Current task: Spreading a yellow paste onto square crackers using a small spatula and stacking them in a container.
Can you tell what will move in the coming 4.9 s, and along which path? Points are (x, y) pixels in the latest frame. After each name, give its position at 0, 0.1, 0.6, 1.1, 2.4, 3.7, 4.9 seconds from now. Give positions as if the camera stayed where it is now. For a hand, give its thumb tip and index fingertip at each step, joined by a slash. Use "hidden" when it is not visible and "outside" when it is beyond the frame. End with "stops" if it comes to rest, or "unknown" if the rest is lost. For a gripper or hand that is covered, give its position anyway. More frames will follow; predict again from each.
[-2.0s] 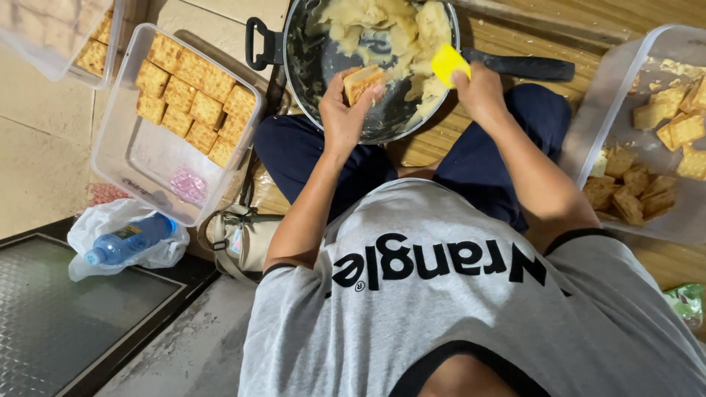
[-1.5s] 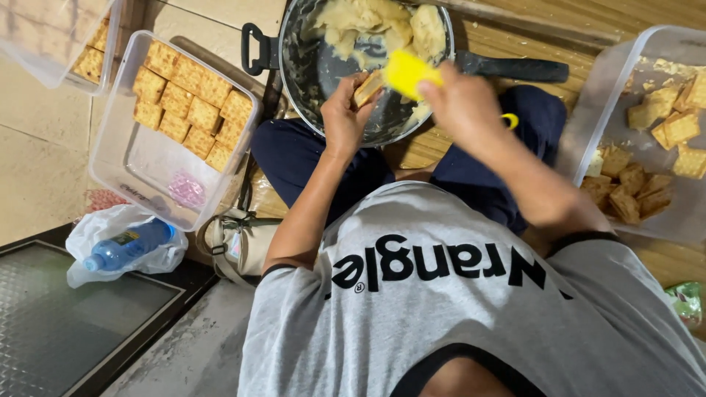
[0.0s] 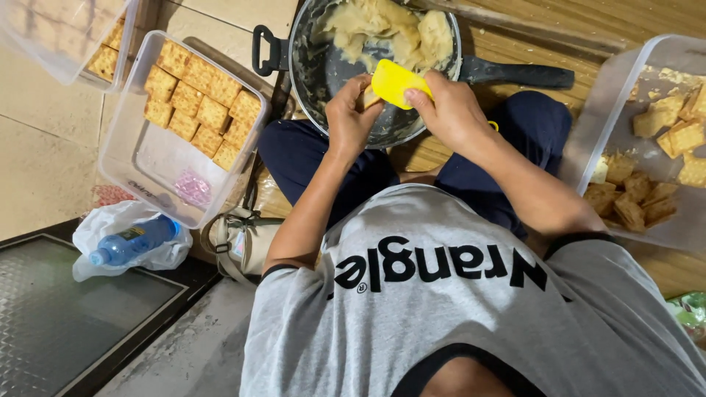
small yellow spatula: (400, 85) (402, 85) (442, 71) (458, 71) (461, 79) (486, 86) (390, 104)
filled cracker sandwich: (370, 96) (372, 97) (374, 94) (375, 100) (373, 94) (353, 106) (356, 108)
left hand: (380, 107)/(372, 79) (384, 106)/(373, 81) (385, 104)/(372, 82) (387, 109)/(376, 89) (385, 105)/(373, 85) (347, 103)/(347, 96) (368, 109)/(354, 99)
right hand: (414, 95)/(428, 94) (416, 96)/(430, 94) (452, 82)/(464, 85) (473, 82)/(489, 83) (475, 87)/(489, 92) (491, 96)/(508, 102) (401, 115)/(416, 109)

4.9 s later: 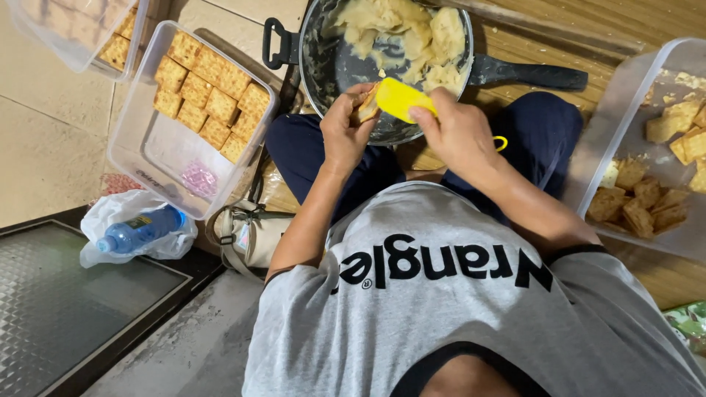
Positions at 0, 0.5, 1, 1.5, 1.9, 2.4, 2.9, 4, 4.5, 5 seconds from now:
small yellow spatula: (404, 100) (417, 88) (474, 88) (409, 97) (425, 84) (461, 87) (483, 79) (435, 104) (439, 105) (419, 76)
filled cracker sandwich: (368, 104) (379, 111) (366, 108) (372, 110) (380, 107) (342, 99) (226, 109) (232, 146) (248, 138) (248, 138)
clear plastic tub of loose crackers: (657, 148) (657, 148) (657, 148) (657, 148) (657, 148) (657, 148) (657, 148) (657, 148) (657, 148) outside
left hand: (380, 105)/(367, 94) (390, 111)/(376, 104) (387, 114)/(355, 91) (391, 109)/(379, 90) (388, 120)/(379, 99) (321, 96)/(341, 82) (205, 116)/(211, 109) (235, 137)/(233, 147) (492, 29)/(503, 5) (656, 183)/(635, 140)
right hand: (414, 112)/(430, 106) (424, 99)/(440, 93) (479, 96)/(493, 101) (417, 109)/(433, 105) (440, 93)/(454, 96) (470, 97)/(475, 105) (493, 89)/(511, 96) (444, 112)/(459, 114) (451, 119)/(454, 127) (473, 121)/(471, 125)

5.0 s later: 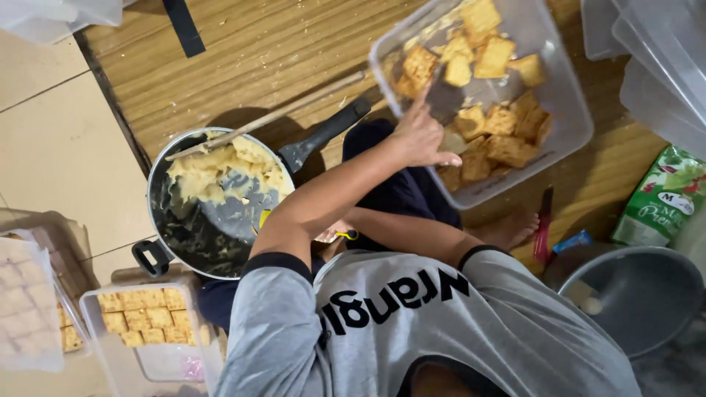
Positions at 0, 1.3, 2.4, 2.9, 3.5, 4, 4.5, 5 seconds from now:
small yellow spatula: (268, 221) (308, 211) (332, 162) (308, 192) (273, 199) (286, 185) (243, 164) (249, 173)
square cracker: hidden hidden (292, 280) (271, 316) (238, 307) (221, 318) (177, 360) (184, 353)
clear plastic tub of loose crackers: (483, 97) (426, 91) (431, 120) stops
left hand: (460, 163)/(424, 137) (394, 128)/(387, 93) (288, 287)/(291, 281) (267, 324)/(273, 312) (215, 321)/(220, 301) (197, 336)/(204, 314) (166, 383)/(166, 367) (176, 374)/(175, 360)
right hand: (333, 203)/(337, 205) (280, 269)/(277, 262) (299, 217)/(308, 206) (263, 263)/(276, 263) (228, 330)/(215, 325) (238, 300)/(229, 294) (216, 231)/(213, 229) (219, 236)/(216, 235)

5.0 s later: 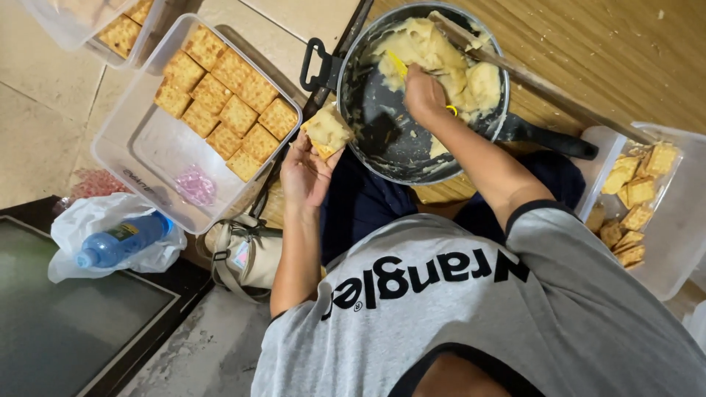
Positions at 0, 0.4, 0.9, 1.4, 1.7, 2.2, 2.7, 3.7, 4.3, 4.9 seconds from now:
small yellow spatula: (398, 64) (380, 82) (414, 88) (427, 114) (426, 104) (375, 129) stops
square cracker: (328, 133) (322, 132) (379, 127) (417, 151) (399, 144) (437, 142) (484, 152) (485, 158) (478, 153) (491, 156)
square cracker: hidden hidden hidden hidden hidden hidden hidden hidden (503, 159) (495, 174)
left hand: (300, 138)/(314, 128) (295, 138)/(309, 126) (349, 125)/(369, 115) (387, 143)/(414, 139) (367, 140)/(395, 131) (413, 125)/(435, 120) (464, 128)/(489, 127) (457, 132)/(482, 141) (459, 134)/(478, 137) (508, 193)/(490, 147)
right hand: (417, 87)/(415, 84) (384, 90)/(384, 95) (437, 130)/(439, 119) (484, 162)/(485, 155) (478, 139)/(482, 136) (575, 178)/(582, 170) (583, 191)/(594, 177) (645, 217)/(649, 238) (517, 161)/(523, 159) (494, 188)/(508, 144)

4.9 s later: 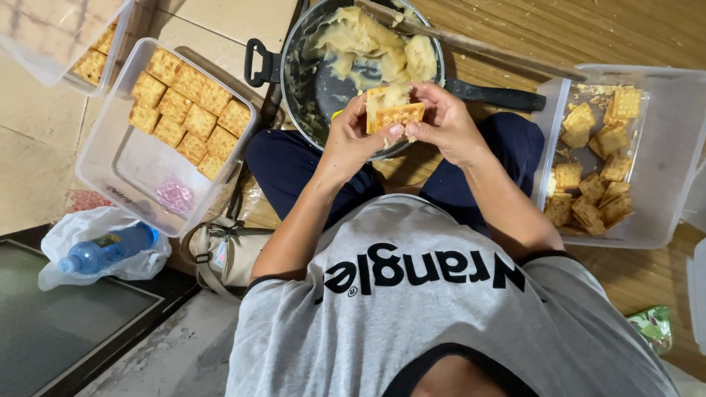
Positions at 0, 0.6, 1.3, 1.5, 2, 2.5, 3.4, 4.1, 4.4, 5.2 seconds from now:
small yellow spatula: (336, 116) hidden hidden hidden hidden (368, 111) (373, 97) (382, 104) (374, 108) (394, 93)
square cracker: (387, 99) (388, 104) (391, 106) (390, 105) (383, 105) (336, 92) (322, 98) (344, 112) (345, 117) (356, 107)
square cracker: (396, 117) (394, 117) (393, 117) (393, 116) (386, 116) (338, 99) (327, 105) (352, 118) (353, 123) (365, 116)
left hand: (406, 130)/(387, 92) (402, 130)/(383, 96) (402, 133)/(384, 101) (400, 130)/(382, 102) (392, 129)/(373, 97) (341, 99)/(334, 85) (345, 108)/(324, 98) (360, 112)/(345, 90) (363, 116)/(348, 92) (364, 124)/(353, 100)
right hand: (398, 130)/(405, 87) (394, 134)/(411, 96) (391, 135)/(404, 106) (392, 135)/(403, 106) (388, 136)/(397, 109) (405, 91)/(393, 80) (377, 100)/(374, 95) (392, 117)/(404, 111) (388, 120)/(402, 116) (410, 107)/(419, 107)

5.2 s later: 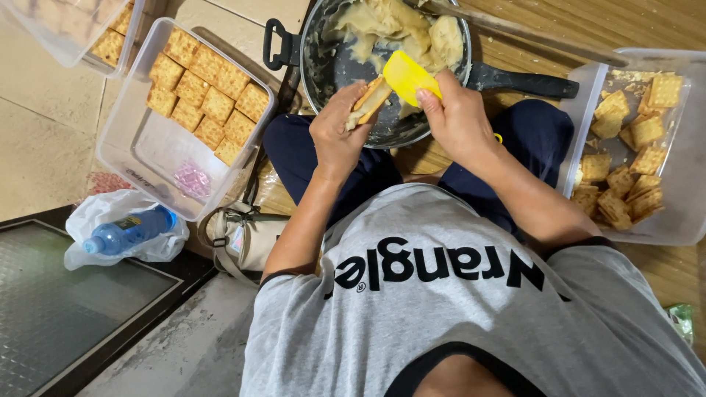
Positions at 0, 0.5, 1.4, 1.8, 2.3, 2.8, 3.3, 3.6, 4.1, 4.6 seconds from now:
small yellow spatula: (410, 78) (398, 91) (408, 77) (405, 88) (411, 90) (458, 98) (435, 95) (401, 105) (447, 86) (477, 103)
square cracker: (366, 96) (364, 102) (370, 91) (369, 103) (373, 107) (376, 101) (380, 103) (372, 116) (386, 103) (372, 96)
square cracker: (375, 106) (372, 107) (377, 97) (376, 109) (379, 112) (375, 112) (385, 111) (377, 121) (391, 110) (372, 107)
left hand: (374, 114)/(362, 88) (380, 108)/(367, 84) (377, 110)/(364, 81) (382, 112)/(368, 87) (386, 115)/(373, 90) (391, 119)/(366, 83) (399, 110)/(382, 95) (396, 110)/(383, 94) (401, 113)/(386, 94) (383, 112)/(367, 86)
right hand: (424, 96)/(433, 96) (408, 104)/(423, 102) (423, 95)/(434, 93) (421, 102)/(434, 101) (428, 104)/(437, 105) (468, 108)/(474, 113) (442, 109)/(455, 109) (415, 115)/(427, 113) (457, 97)/(467, 102) (486, 113)/(494, 116)

